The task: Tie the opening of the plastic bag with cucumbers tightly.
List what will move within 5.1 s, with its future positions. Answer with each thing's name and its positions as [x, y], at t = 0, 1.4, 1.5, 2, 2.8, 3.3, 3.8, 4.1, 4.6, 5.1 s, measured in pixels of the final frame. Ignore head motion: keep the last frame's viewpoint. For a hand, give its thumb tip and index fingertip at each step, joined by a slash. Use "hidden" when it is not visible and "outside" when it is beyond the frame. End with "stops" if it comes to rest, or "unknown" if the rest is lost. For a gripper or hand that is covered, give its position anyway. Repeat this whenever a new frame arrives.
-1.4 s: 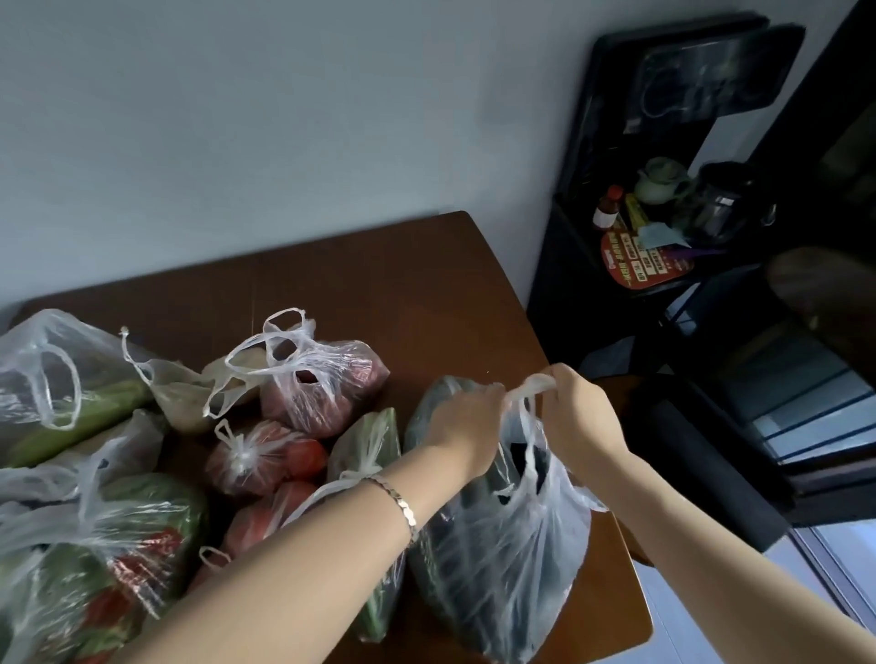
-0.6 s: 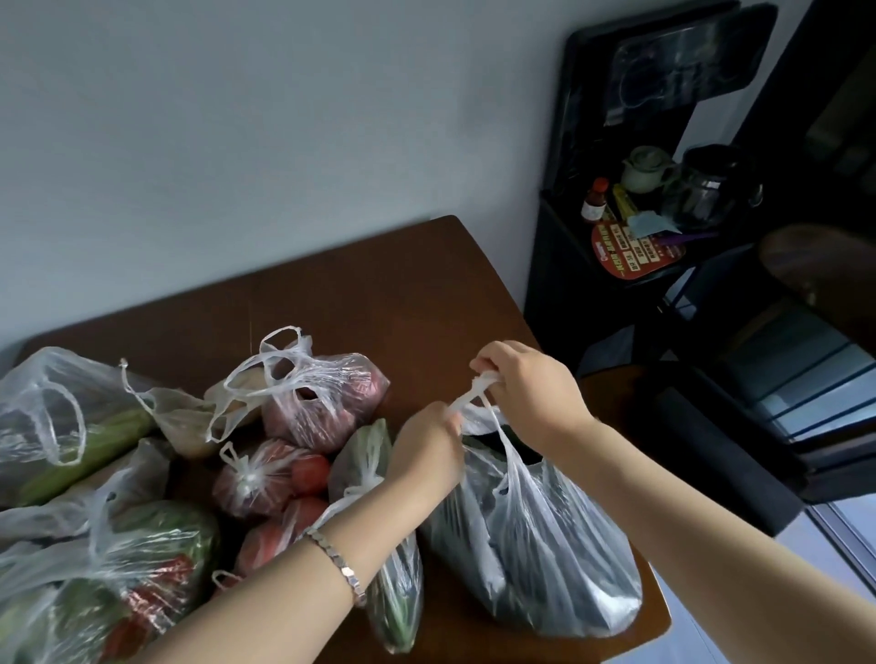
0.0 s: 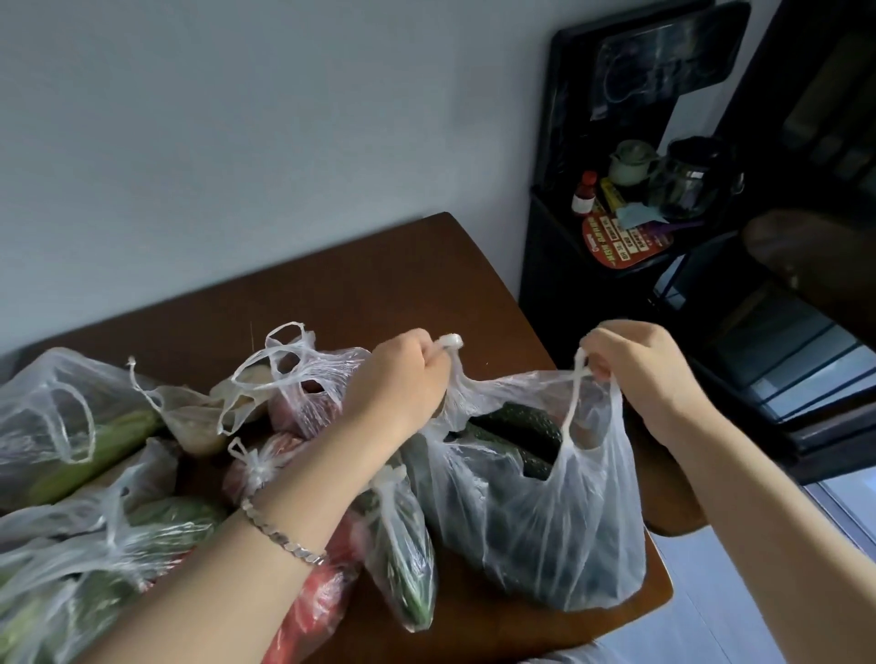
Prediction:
large plastic bag of dark cucumbers: [531, 500] [529, 516] [531, 518] [529, 514] [521, 500] [519, 498] [512, 496] [528, 494] [528, 497] [515, 501]
left hand: [438, 334]/[431, 368] [536, 409]/[520, 424] [540, 417]/[522, 424] [510, 394]/[518, 396] [429, 419]/[446, 424] [451, 390]/[457, 426] [478, 487]/[474, 493] [453, 392]/[486, 412] [516, 402]/[549, 441] [478, 384]/[533, 425]
right hand: [582, 340]/[592, 367] [552, 367]/[539, 404] [526, 396]/[530, 418] [538, 420]/[528, 416] [603, 456]/[613, 490] [572, 421]/[583, 453] [523, 457]/[517, 427] [572, 379]/[565, 413] [549, 367]/[550, 396] [510, 452]/[502, 457]

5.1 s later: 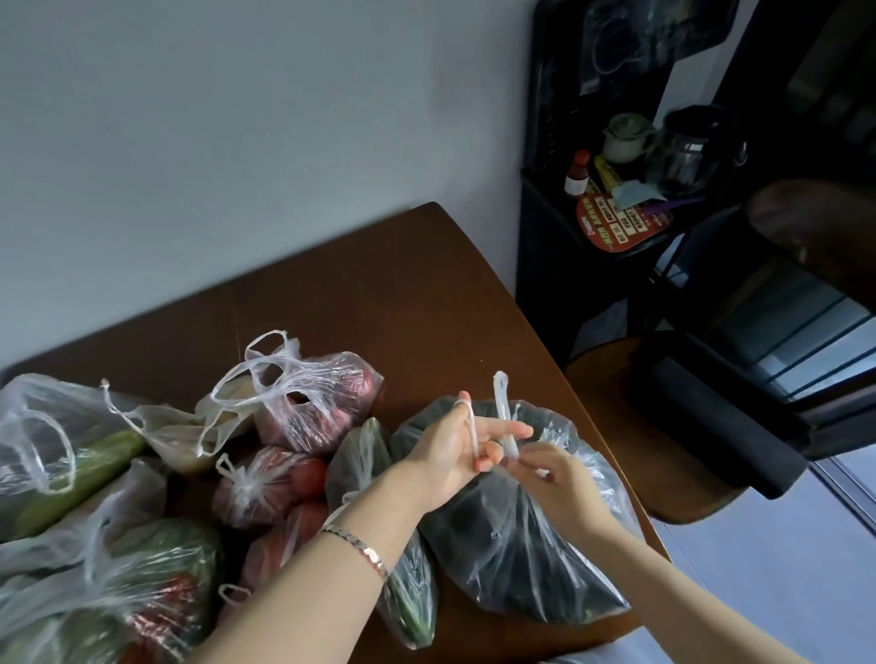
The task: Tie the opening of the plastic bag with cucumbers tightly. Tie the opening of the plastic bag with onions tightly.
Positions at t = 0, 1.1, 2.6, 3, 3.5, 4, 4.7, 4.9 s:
large plastic bag of dark cucumbers: [513, 513] [513, 512] [514, 514] [514, 513] [518, 515] [485, 476] stops
plastic bag of red onions: [316, 401] [316, 401] [316, 401] [316, 401] [316, 401] [320, 402] [319, 394] [336, 394]
left hand: [469, 390]/[529, 432] [507, 443]/[511, 446] [486, 453]/[502, 453] [485, 457]/[493, 462] [478, 455]/[480, 465] [252, 438]/[269, 424] [269, 331]/[273, 337] [297, 384]/[306, 363]
right hand: [507, 460]/[499, 465] [518, 433]/[505, 460] [503, 481]/[484, 464] [502, 499]/[511, 485] [492, 488]/[500, 492] [281, 395]/[264, 372] [326, 309]/[340, 337] [343, 311]/[364, 339]

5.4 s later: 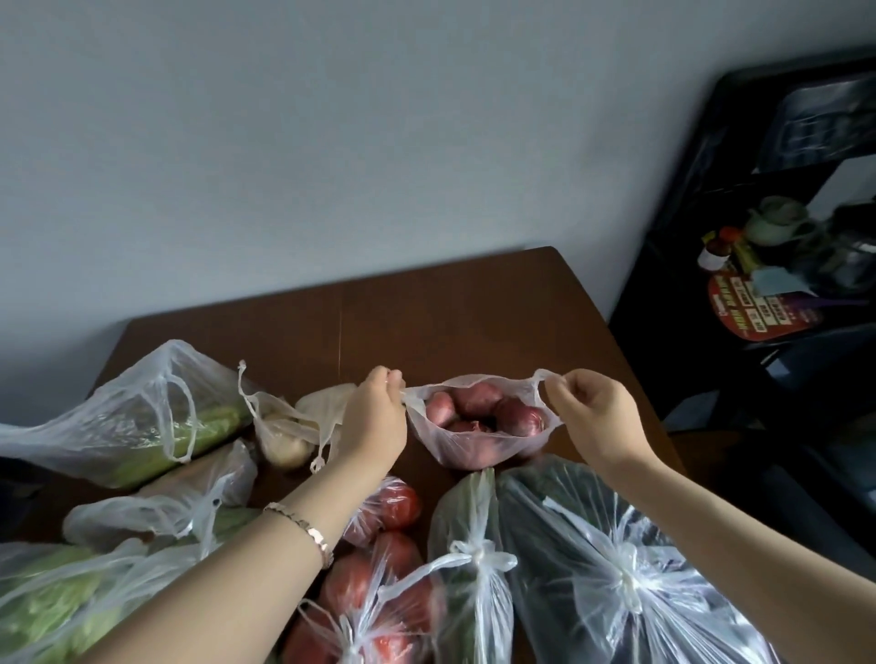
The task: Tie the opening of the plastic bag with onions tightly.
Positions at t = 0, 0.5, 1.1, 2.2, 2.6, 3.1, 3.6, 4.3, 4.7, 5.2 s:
left hand: [389, 366]/[401, 382] [402, 394]/[394, 426] [459, 354]/[473, 351] [480, 391]/[468, 410] [492, 403]/[463, 407] [465, 395]/[450, 405] [438, 401]/[442, 403] [402, 387]/[404, 386] [434, 383]/[444, 385] [472, 388]/[478, 381]
right hand: [548, 376]/[572, 411] [564, 373]/[565, 395] [506, 343]/[488, 341] [483, 375]/[478, 391] [477, 392]/[488, 369] [486, 412]/[469, 400] [484, 390]/[486, 403] [531, 375]/[529, 383] [501, 383]/[490, 381] [479, 373]/[482, 364]

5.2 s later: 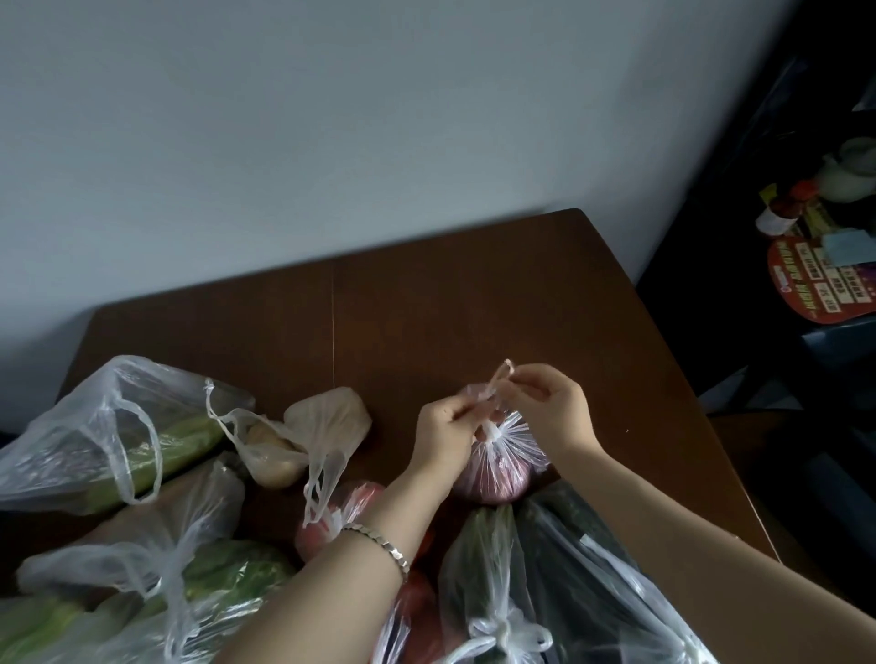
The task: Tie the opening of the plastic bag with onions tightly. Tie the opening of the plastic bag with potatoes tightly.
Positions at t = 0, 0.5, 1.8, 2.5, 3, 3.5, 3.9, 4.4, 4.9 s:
plastic bag of potatoes: [302, 438] [302, 438] [302, 438] [302, 438] [302, 438] [302, 438] [302, 438] [308, 434] [318, 462]
left hand: [492, 402]/[499, 396] [451, 373]/[451, 368] [484, 427]/[477, 431] [479, 428]/[474, 429] [471, 430]/[470, 427] [457, 428]/[462, 432] [342, 443]/[353, 428] [236, 415]/[232, 420] [247, 441]/[265, 456]
right hand: [501, 385]/[504, 377] [489, 406]/[489, 433] [481, 418]/[495, 394] [489, 437]/[484, 428] [481, 442]/[478, 442] [497, 456]/[491, 461] [412, 452]/[409, 445] [323, 452]/[336, 451] [313, 473]/[310, 504]

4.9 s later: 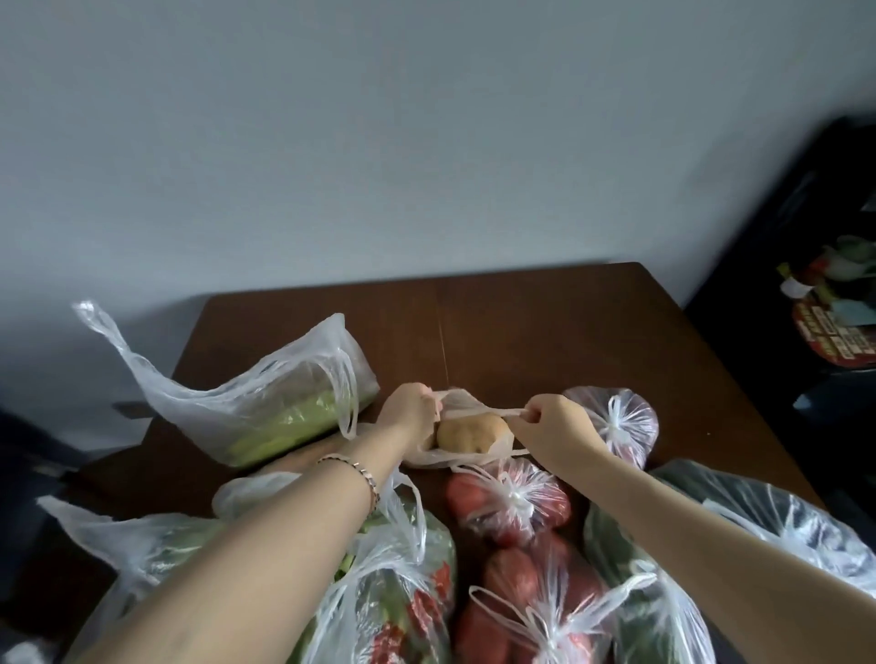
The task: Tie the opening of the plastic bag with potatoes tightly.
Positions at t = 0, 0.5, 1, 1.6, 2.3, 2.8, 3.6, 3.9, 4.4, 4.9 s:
plastic bag of potatoes: [465, 431] [470, 438] [470, 442] [469, 446] [465, 447] [465, 450] [458, 440] [460, 445] [465, 438] [454, 447]
left hand: [428, 398]/[442, 413] [441, 400]/[444, 418] [452, 392]/[459, 375] [474, 389]/[468, 389] [460, 399]/[455, 399] [453, 403]/[455, 406] [401, 385]/[411, 387] [430, 390]/[437, 394] [470, 404]/[477, 411] [446, 396]/[459, 398]
right hand: [515, 416]/[535, 431] [530, 391]/[532, 397] [486, 374]/[465, 370] [465, 388]/[462, 394] [466, 416]/[456, 402] [477, 414]/[464, 408] [500, 402]/[486, 412] [487, 400]/[486, 413] [471, 381]/[465, 381] [448, 402]/[444, 411]

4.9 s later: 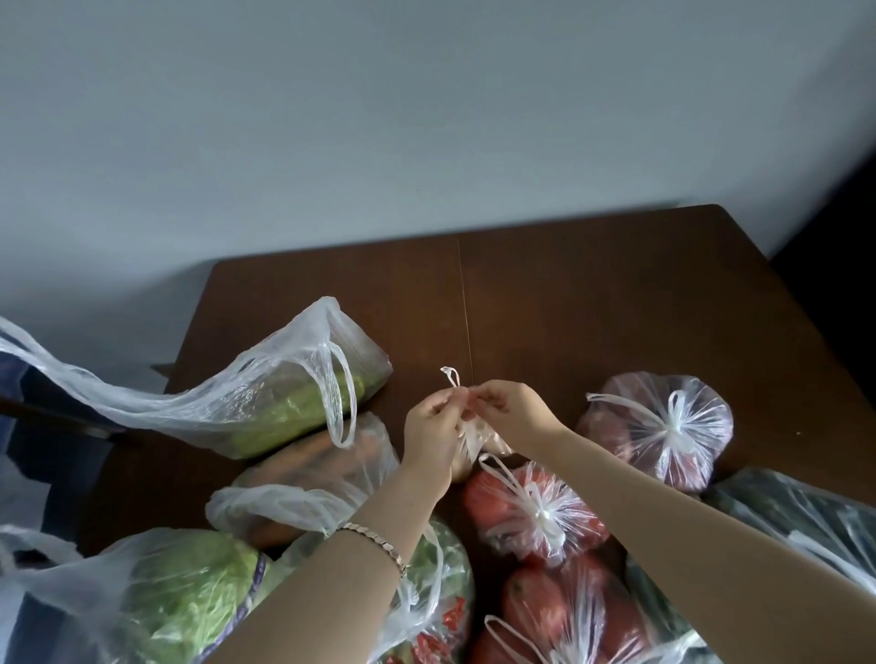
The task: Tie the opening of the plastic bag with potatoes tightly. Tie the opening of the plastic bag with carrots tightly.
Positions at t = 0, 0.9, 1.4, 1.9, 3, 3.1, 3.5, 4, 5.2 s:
plastic bag of potatoes: [476, 438] [481, 435] [477, 432] [475, 430] [481, 435] [482, 436] [482, 435] [491, 428] [440, 531]
plastic bag of carrots: [301, 482] [301, 482] [301, 482] [301, 482] [301, 482] [301, 482] [301, 482] [301, 482] [320, 491]
left hand: [463, 390]/[478, 395] [477, 385]/[474, 377] [472, 407]/[473, 401] [478, 410]/[476, 407] [475, 412]/[477, 407] [475, 412]/[477, 407] [476, 412]/[483, 410] [460, 408]/[464, 411] [307, 547]/[313, 508]
right hand: [465, 398]/[461, 406] [474, 407]/[472, 421] [479, 406]/[471, 408] [483, 403]/[476, 410] [489, 421]/[482, 417] [489, 421]/[488, 414] [493, 424]/[475, 421] [504, 445]/[498, 450] [346, 492]/[351, 511]

